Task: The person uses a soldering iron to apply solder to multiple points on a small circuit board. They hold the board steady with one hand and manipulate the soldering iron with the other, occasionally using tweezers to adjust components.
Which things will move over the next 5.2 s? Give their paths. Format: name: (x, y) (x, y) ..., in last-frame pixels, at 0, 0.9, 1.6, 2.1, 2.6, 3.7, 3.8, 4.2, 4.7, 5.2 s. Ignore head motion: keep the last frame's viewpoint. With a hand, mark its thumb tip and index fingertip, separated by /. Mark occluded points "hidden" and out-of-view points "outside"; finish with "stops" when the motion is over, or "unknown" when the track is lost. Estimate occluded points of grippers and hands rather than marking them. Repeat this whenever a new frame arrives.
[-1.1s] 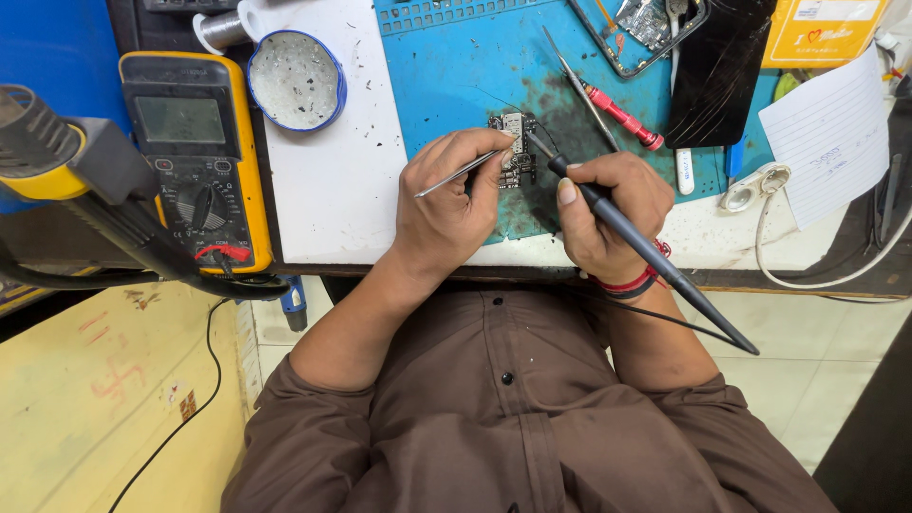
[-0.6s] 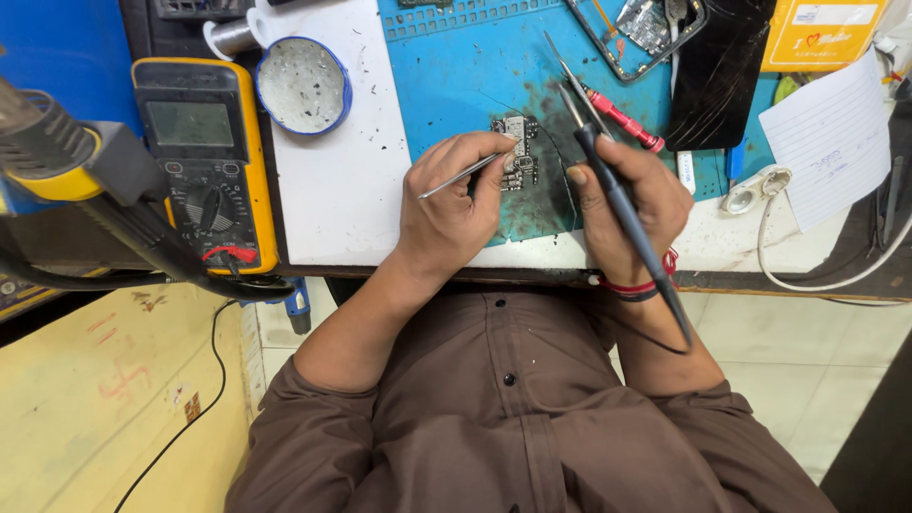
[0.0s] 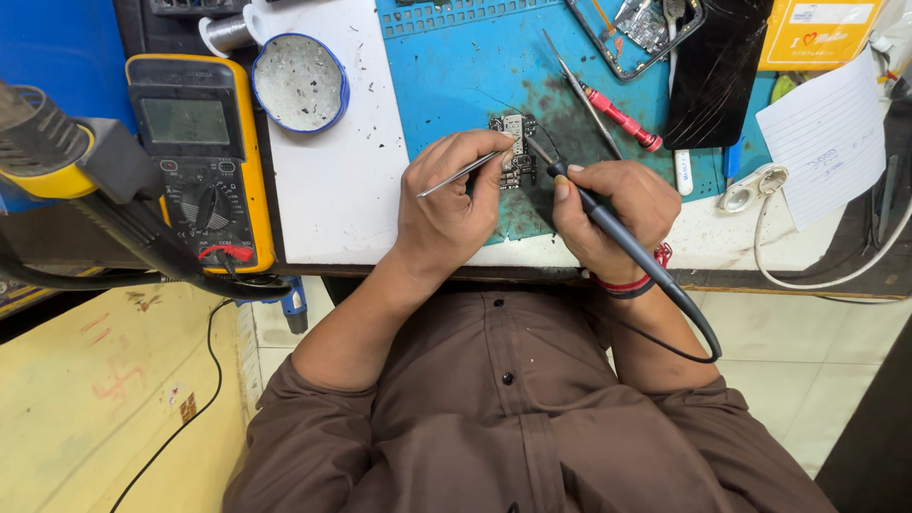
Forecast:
dark grey soldering iron: (616, 229) (608, 236) (610, 237) (610, 237) (623, 205) (622, 230) stops
right hand: (562, 178)/(579, 172) (557, 187)/(570, 176) (557, 187)/(569, 177) (558, 187)/(570, 177) (568, 171)/(600, 150) (562, 179)/(577, 178) stops

